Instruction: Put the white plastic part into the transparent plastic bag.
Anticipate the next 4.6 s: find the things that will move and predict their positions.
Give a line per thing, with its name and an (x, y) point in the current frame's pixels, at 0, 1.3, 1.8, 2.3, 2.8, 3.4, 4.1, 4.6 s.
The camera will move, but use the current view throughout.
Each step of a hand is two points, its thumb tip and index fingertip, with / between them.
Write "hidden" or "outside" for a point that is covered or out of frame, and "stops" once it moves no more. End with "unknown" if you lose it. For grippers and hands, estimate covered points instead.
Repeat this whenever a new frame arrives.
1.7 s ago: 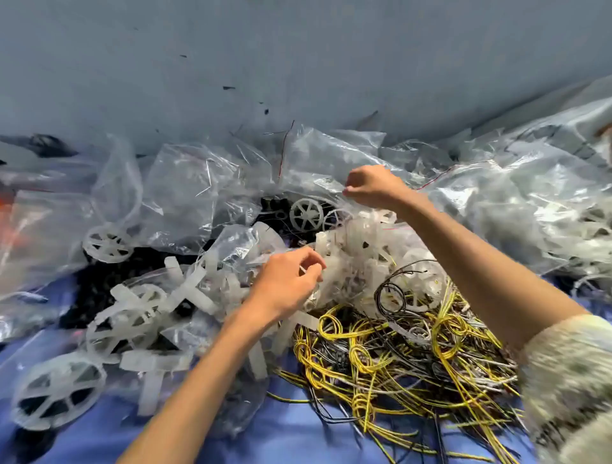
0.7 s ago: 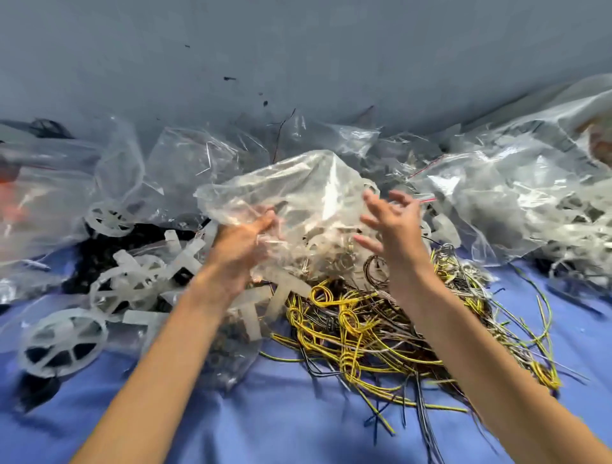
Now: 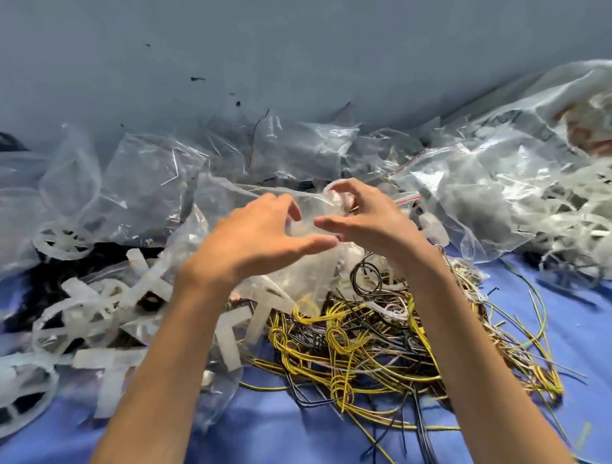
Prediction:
transparent plastic bag: (292, 251) (295, 283) (293, 279) (296, 277) (307, 256) (229, 237) (313, 205) (307, 275)
white plastic spoked wheel part: (338, 192) (338, 192) (338, 192) (335, 206) (346, 169) (325, 213) (311, 207) (308, 218)
left hand: (345, 237)/(302, 223) (268, 250)/(281, 245) (268, 237)/(290, 213) (290, 234)/(282, 224) (293, 227)/(314, 187) (315, 234)/(347, 193) (301, 221)/(319, 159) (302, 221)/(332, 177)
right hand: (311, 217)/(323, 184) (316, 241)/(319, 227) (301, 192)/(324, 157) (337, 205)/(344, 192) (340, 178)/(355, 154) (298, 267)/(290, 235) (301, 249)/(289, 254) (307, 227)/(292, 230)

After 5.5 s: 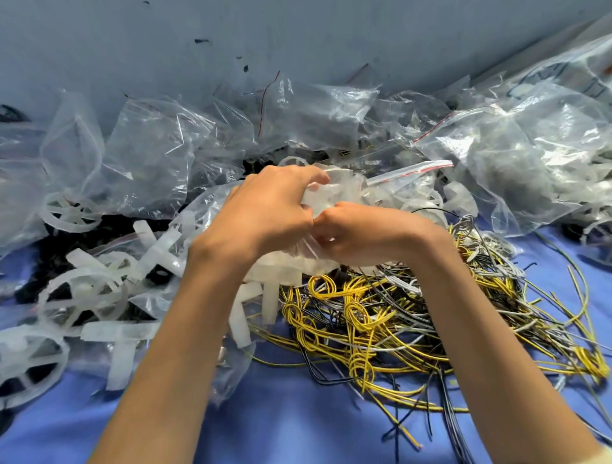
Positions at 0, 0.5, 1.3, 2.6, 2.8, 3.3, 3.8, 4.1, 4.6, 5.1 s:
transparent plastic bag: (301, 244) (303, 231) (289, 244) (286, 245) (293, 244) (290, 242) (283, 237) (288, 226) (295, 221) (300, 227)
white plastic spoked wheel part: (320, 199) (310, 222) (279, 251) (282, 242) (290, 241) (271, 252) (264, 247) (269, 244) (280, 243) (281, 247)
white plastic spoked wheel part: hidden hidden hidden (340, 232) (340, 232) (350, 223) (325, 185) (311, 184) (311, 196) (311, 202)
left hand: (299, 208)/(333, 172) (299, 218)/(290, 196) (307, 224)/(283, 217) (290, 250)/(274, 217) (293, 253)/(275, 235) (312, 230)/(306, 188) (294, 191)/(319, 178) (287, 163)/(318, 135) (281, 149)/(325, 133) (310, 157)/(337, 126)
right hand: (303, 238)/(305, 253) (341, 185)/(324, 179) (349, 221)/(350, 203) (320, 243)/(322, 226) (321, 247)/(333, 238) (341, 198)/(340, 210) (318, 143)/(330, 170) (314, 220)/(314, 223) (315, 231)/(287, 201) (316, 198)/(306, 193)

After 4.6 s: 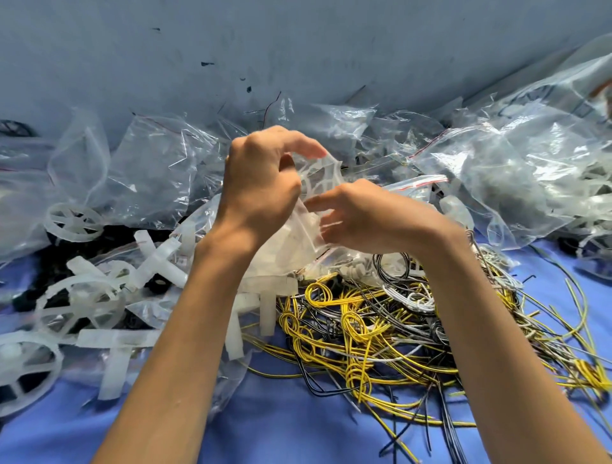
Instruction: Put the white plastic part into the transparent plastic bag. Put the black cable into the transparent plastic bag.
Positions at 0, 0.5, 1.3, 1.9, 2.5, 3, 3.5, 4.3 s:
transparent plastic bag: (292, 230) (297, 236) (328, 253) (328, 249) (328, 246) (319, 234) (311, 248) (315, 258)
black cable: (392, 265) (392, 265) (389, 264) (391, 190) (363, 181) (367, 190) (357, 173) (358, 166)
left hand: (279, 160)/(321, 145) (307, 168)/(333, 139) (346, 234)/(348, 197) (367, 192)/(355, 188) (345, 185)/(341, 216) (307, 190)/(304, 212) (347, 200)/(345, 221) (358, 232)/(355, 210)
right hand: (312, 240)/(284, 211) (313, 208)/(303, 203) (380, 257)/(384, 240) (383, 169)/(387, 166) (377, 201)/(365, 187) (402, 190)/(398, 189) (355, 175)/(356, 209) (343, 207)/(347, 202)

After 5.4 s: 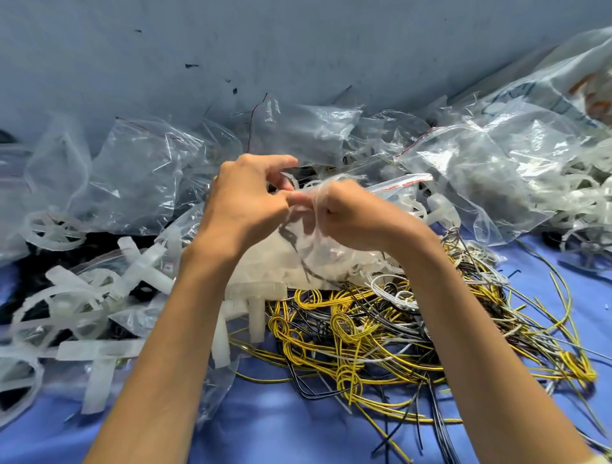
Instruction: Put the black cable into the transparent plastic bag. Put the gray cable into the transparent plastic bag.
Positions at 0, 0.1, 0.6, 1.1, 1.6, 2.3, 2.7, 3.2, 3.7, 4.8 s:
transparent plastic bag: (292, 247) (285, 245) (286, 256) (287, 248) (291, 244) (305, 250) (305, 250) (308, 263) (313, 262) (304, 268)
black cable: (298, 234) (295, 235) (306, 253) (306, 235) (296, 249) (296, 255) hidden hidden hidden hidden
gray cable: (394, 291) (394, 291) (394, 291) (394, 291) (394, 291) (396, 297) (370, 229) (365, 211) (358, 205) (364, 196)
left hand: (301, 191)/(299, 153) (297, 188)/(285, 148) (306, 218)/(309, 222) (291, 192)/(295, 197) (296, 191)/(298, 194) (319, 197)/(310, 200) (334, 175)/(326, 177) (373, 218)/(355, 201) (352, 191)/(345, 190) (364, 211)/(357, 220)
right hand: (304, 211)/(291, 222) (298, 199)/(289, 208) (295, 277)/(288, 264) (309, 204)/(303, 214) (329, 251)/(319, 250) (371, 288)/(366, 285) (367, 187)/(363, 188) (378, 160)/(361, 158) (365, 179)/(349, 171) (369, 174)/(366, 183)

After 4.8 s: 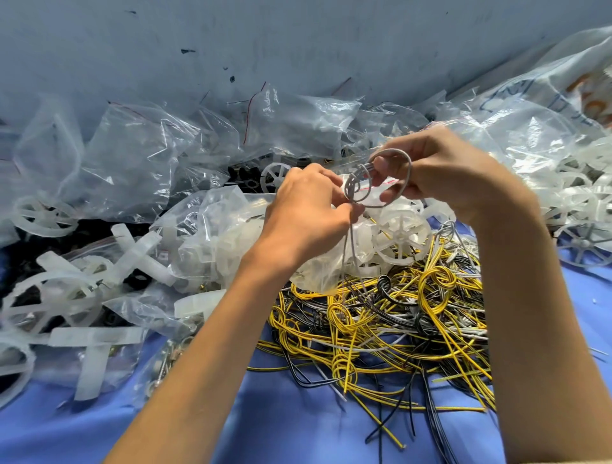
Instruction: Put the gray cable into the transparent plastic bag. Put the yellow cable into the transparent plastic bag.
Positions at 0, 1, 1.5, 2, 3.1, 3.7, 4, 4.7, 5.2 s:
transparent plastic bag: (301, 258) (282, 260) (293, 253) (292, 242) (275, 233) (289, 235) (298, 236) (260, 228) (260, 228)
gray cable: (365, 185) (350, 194) (329, 193) (330, 195) hidden hidden hidden (253, 229) (253, 229)
yellow cable: (437, 284) (437, 284) (437, 284) (437, 284) (437, 284) (437, 284) (437, 284) (443, 285) (392, 213)
left hand: (363, 202)/(355, 211) (355, 201)/(342, 211) (318, 182)/(318, 203) (306, 194)/(319, 199) (296, 175)/(325, 162) (306, 176)/(335, 164) (314, 187)/(337, 176) (430, 275)/(417, 268) (391, 193)/(381, 198)
right hand: (369, 164)/(366, 173) (370, 178)/(362, 188) (335, 182)/(321, 201) (324, 205)/(313, 175) (260, 207)/(254, 215) (266, 223)/(270, 228) (344, 229)/(336, 225) (383, 205)/(384, 219) (403, 197)/(380, 208)

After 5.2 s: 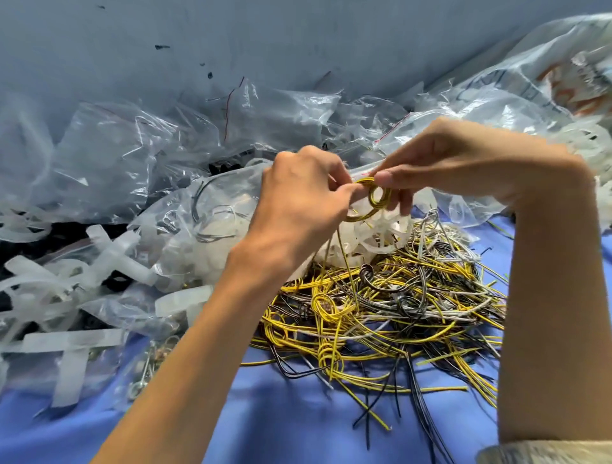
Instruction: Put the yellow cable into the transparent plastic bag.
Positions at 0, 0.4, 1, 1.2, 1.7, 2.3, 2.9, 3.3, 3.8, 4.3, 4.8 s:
transparent plastic bag: (244, 215) (244, 215) (244, 215) (244, 215) (277, 235) (277, 236) (275, 222) (272, 226) (266, 213) (280, 255) (263, 242)
yellow cable: (368, 198) (362, 170) (350, 172) (345, 173) (331, 187) (291, 218) (262, 240) (265, 239) (242, 233) (236, 267) (207, 258)
left hand: (369, 181)/(359, 186) (356, 179)/(355, 189) (373, 150)/(352, 169) (366, 148)/(341, 171) (308, 188)/(287, 172) (309, 153)/(298, 169) (299, 138)/(292, 153) (296, 137)/(288, 155) (267, 122)/(262, 142) (300, 255)/(290, 232) (258, 244)/(260, 226)
right hand: (377, 182)/(358, 196) (367, 152)/(355, 134) (325, 200)/(334, 208) (326, 183)/(331, 204) (329, 191)/(321, 208) (297, 207)/(295, 223) (258, 221)/(245, 231) (276, 235)/(266, 217) (263, 226)/(239, 241) (320, 233)/(297, 205) (374, 193)/(368, 191)

